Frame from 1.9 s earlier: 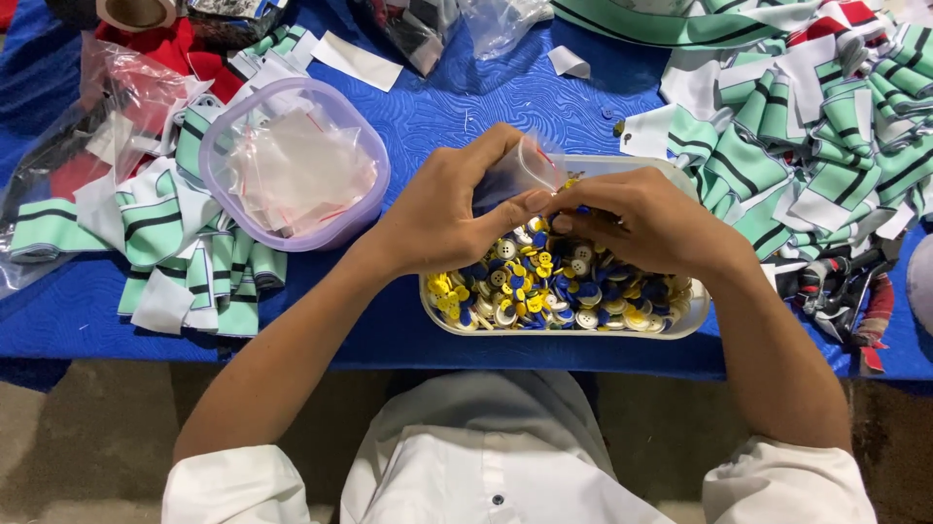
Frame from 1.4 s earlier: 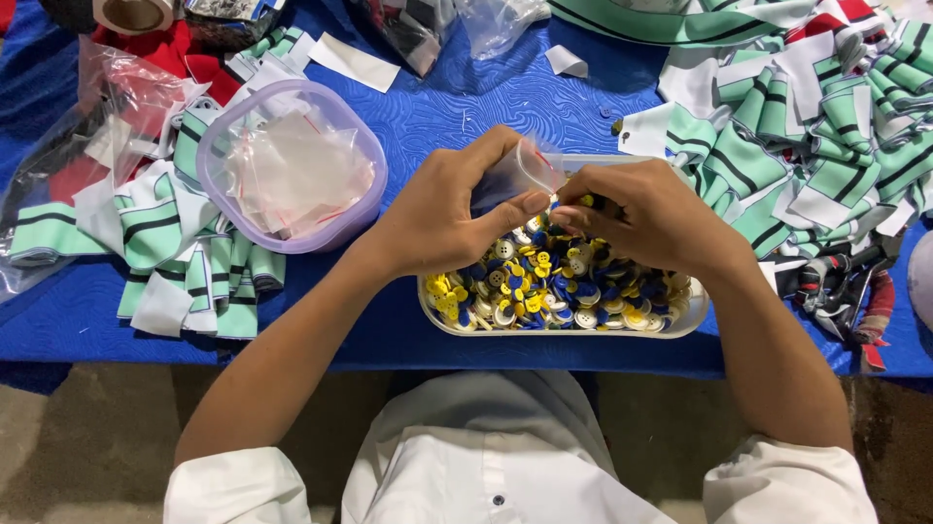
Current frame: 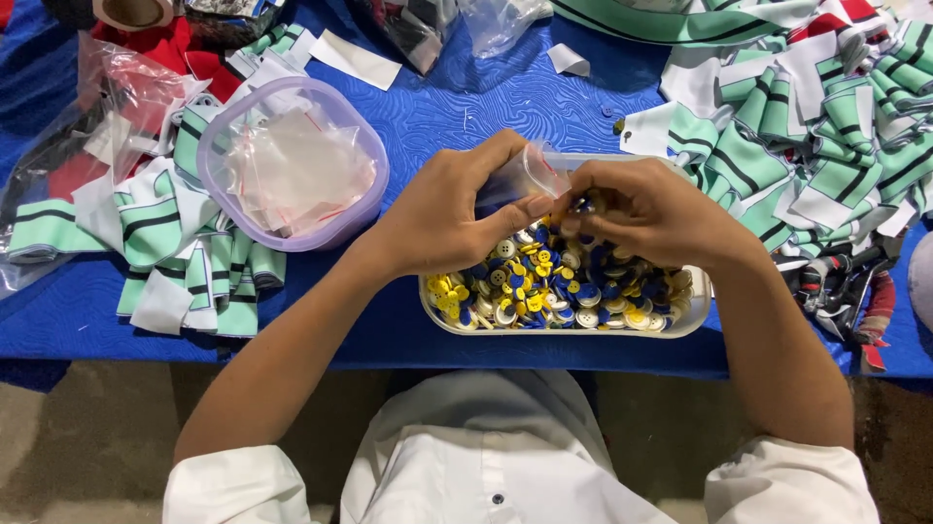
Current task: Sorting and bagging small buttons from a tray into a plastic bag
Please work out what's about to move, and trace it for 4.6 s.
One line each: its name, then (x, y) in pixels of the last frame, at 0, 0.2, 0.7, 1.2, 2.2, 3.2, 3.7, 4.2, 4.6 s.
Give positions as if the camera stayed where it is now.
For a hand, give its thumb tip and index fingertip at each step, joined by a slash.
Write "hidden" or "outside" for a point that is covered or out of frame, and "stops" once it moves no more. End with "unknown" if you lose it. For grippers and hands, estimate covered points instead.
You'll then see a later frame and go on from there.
small clear zip bag with red seal: (523, 178) (525, 177) (524, 177) (526, 177) (525, 178) (526, 176) (528, 179) (533, 205) (529, 202)
left hand: (549, 204)/(541, 180) (550, 205)/(541, 183) (551, 205)/(541, 185) (549, 206)/(541, 184) (550, 205)/(541, 186) (547, 204)/(541, 184) (550, 208)/(538, 185) (560, 239)/(550, 198) (557, 233)/(555, 187)
right hand: (575, 229)/(554, 215) (576, 205)/(554, 195) (568, 220)/(542, 203) (572, 206)/(548, 190) (579, 210)/(561, 178) (575, 215)/(554, 198) (576, 196)/(558, 187) (581, 198)/(572, 186) (566, 215)/(548, 201)

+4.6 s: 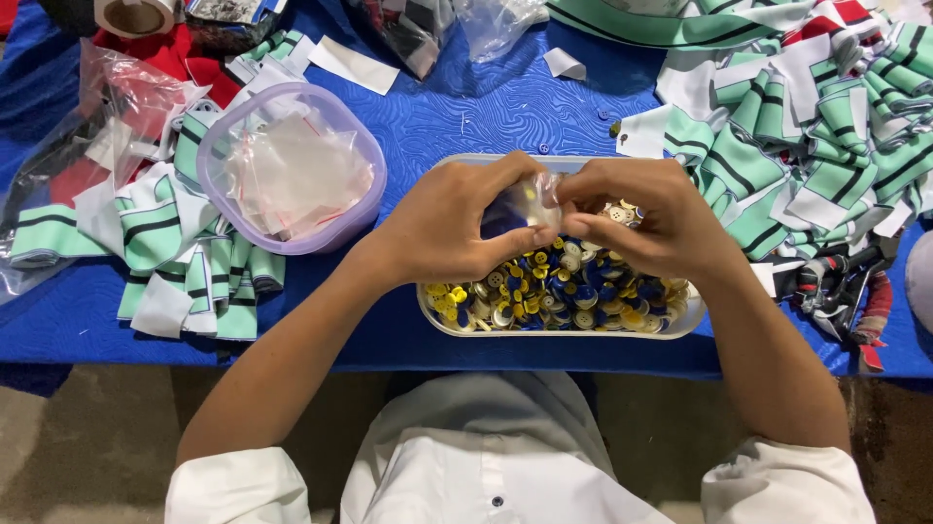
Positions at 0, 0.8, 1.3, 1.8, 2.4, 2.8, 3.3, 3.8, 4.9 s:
small clear zip bag with red seal: (525, 204) (538, 169) (535, 170) (522, 156) (517, 152) (519, 155) stops
left hand: (553, 235)/(551, 189) (532, 200)/(550, 155) (547, 216)/(531, 179) (539, 196)/(531, 166) (534, 182)/(535, 149) (536, 185)/(536, 157) (537, 188)/(530, 167) stops
right hand: (562, 217)/(544, 203) (615, 168)/(608, 131) (543, 260)/(531, 215) (565, 216)/(541, 199) (576, 200)/(541, 184) (547, 233)/(527, 226) (558, 237)/(547, 216) (566, 210)/(557, 195) (568, 208)/(558, 192)

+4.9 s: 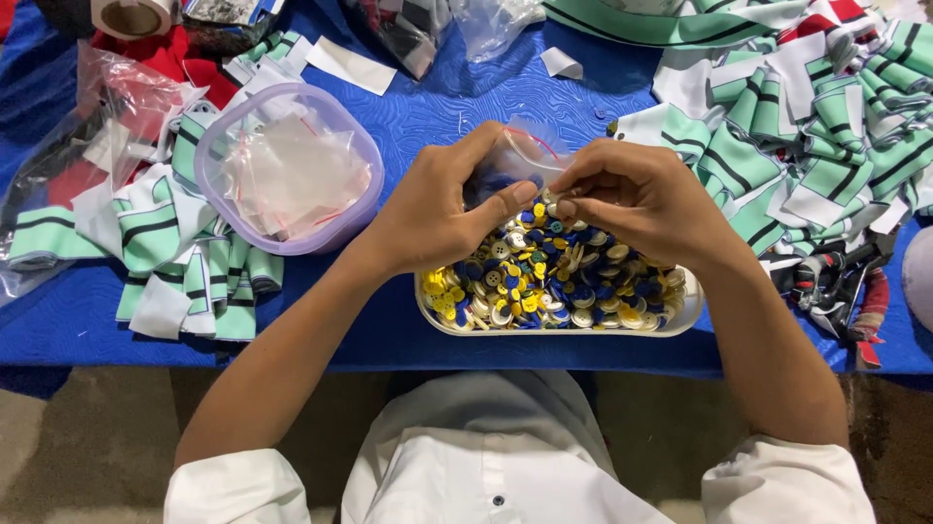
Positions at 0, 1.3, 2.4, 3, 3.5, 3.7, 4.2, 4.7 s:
small clear zip bag with red seal: (518, 160) (530, 177) (517, 174) (532, 164) (534, 165) (531, 169) stops
left hand: (537, 187)/(526, 171) (541, 197)/(557, 155) (538, 209)/(547, 139) (543, 216)/(545, 121) (533, 205)/(538, 137) (539, 215)/(541, 144) (539, 212)/(553, 145) (546, 233)/(538, 154)
right hand: (566, 208)/(555, 191) (580, 188)/(577, 166) (553, 234)/(534, 217) (559, 207)/(545, 198) (559, 204)/(546, 197) (558, 203)/(547, 202) (555, 216)/(577, 220) (564, 188)/(587, 204)

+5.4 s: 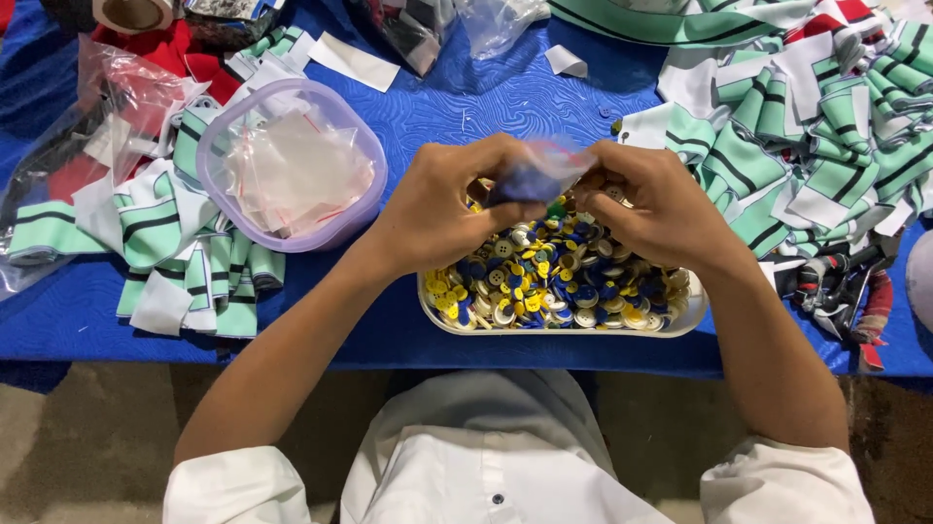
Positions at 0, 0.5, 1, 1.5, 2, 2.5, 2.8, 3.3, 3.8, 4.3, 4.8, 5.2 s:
small clear zip bag with red seal: (538, 173) (528, 173) (520, 166) (521, 168) (521, 173) (527, 189) (525, 196) (529, 192) (530, 184) (530, 178) (529, 181) (520, 171)
left hand: (544, 216)/(540, 181) (549, 219)/(551, 157) (540, 197)/(550, 147) (546, 197)/(546, 161) (549, 205)/(548, 167) (553, 217)/(541, 189) (554, 221)/(547, 192) (553, 212)/(548, 194) (551, 210)/(546, 188) (549, 202)/(543, 189) (548, 206)/(547, 184) (542, 213)/(548, 155)
right hand: (576, 195)/(562, 187) (621, 207)/(573, 209) (608, 203)/(566, 206) (565, 213)/(559, 204) (567, 209)/(563, 202) (597, 173)/(580, 173) (596, 196)/(588, 174) (573, 199)/(558, 191) (556, 258)/(523, 216) (555, 232)/(534, 210) (563, 211)/(548, 199) (568, 208)/(552, 191)

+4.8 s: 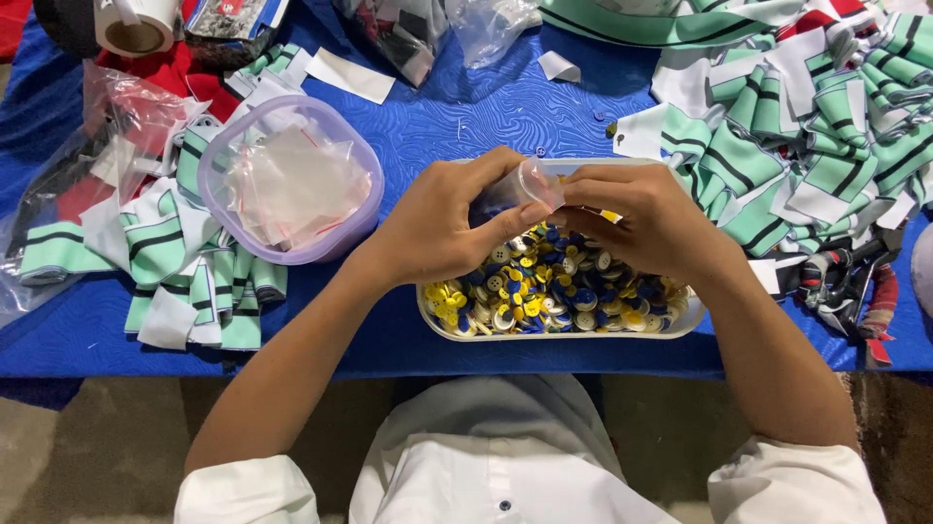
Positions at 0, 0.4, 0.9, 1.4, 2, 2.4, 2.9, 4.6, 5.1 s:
small clear zip bag with red seal: (523, 189) (514, 180) (527, 167) (533, 170) (519, 159) (517, 181) (522, 183) (524, 201) (524, 194)
left hand: (543, 214)/(542, 192) (538, 221)/(542, 163) (534, 209)/(540, 134) (529, 215)/(541, 139) (522, 199)/(530, 145) (544, 220)/(543, 153) (539, 213)/(544, 168) (546, 231)/(544, 190) (546, 220)/(546, 188)
right hand: (560, 217)/(544, 206) (565, 214)/(548, 197) (559, 216)/(545, 195) (562, 205)/(549, 191) (566, 205)/(549, 179) (559, 226)/(547, 213) (561, 230)/(552, 232) unknown

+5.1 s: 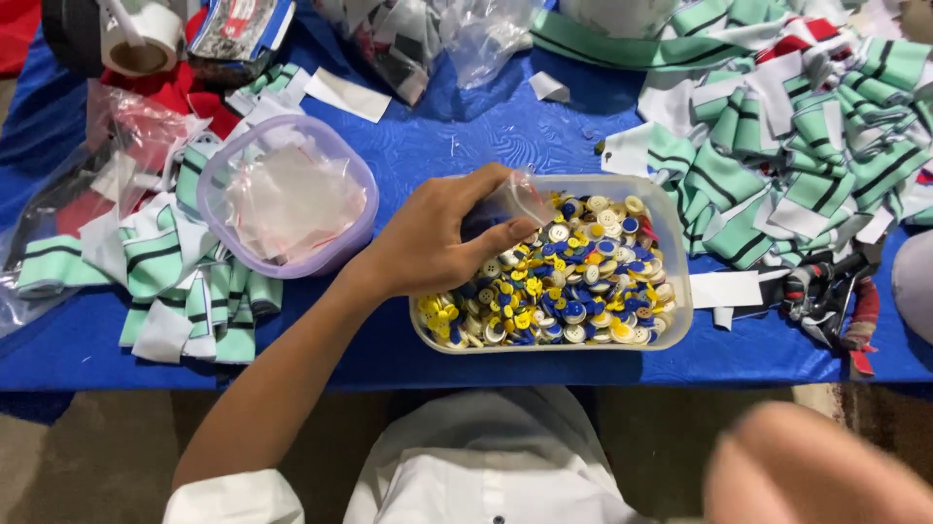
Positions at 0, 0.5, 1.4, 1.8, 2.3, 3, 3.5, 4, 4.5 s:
small clear zip bag with red seal: (513, 202) (501, 172) (514, 173) (520, 191) (513, 203) (502, 185) stops
left hand: (534, 227)/(535, 197) (508, 220)/(519, 146) (517, 223)/(530, 160) (527, 230)/(534, 163) (535, 233)/(530, 201) (526, 208)/(528, 183) stops
right hand: (818, 499)/(838, 504) (530, 278)/(516, 222) (546, 243)/(541, 225) (558, 228)/(539, 212) (554, 227)/(547, 217) (572, 186)/(548, 192) (561, 216)/(541, 197) (560, 216)/(544, 205) (567, 225)/(545, 224)

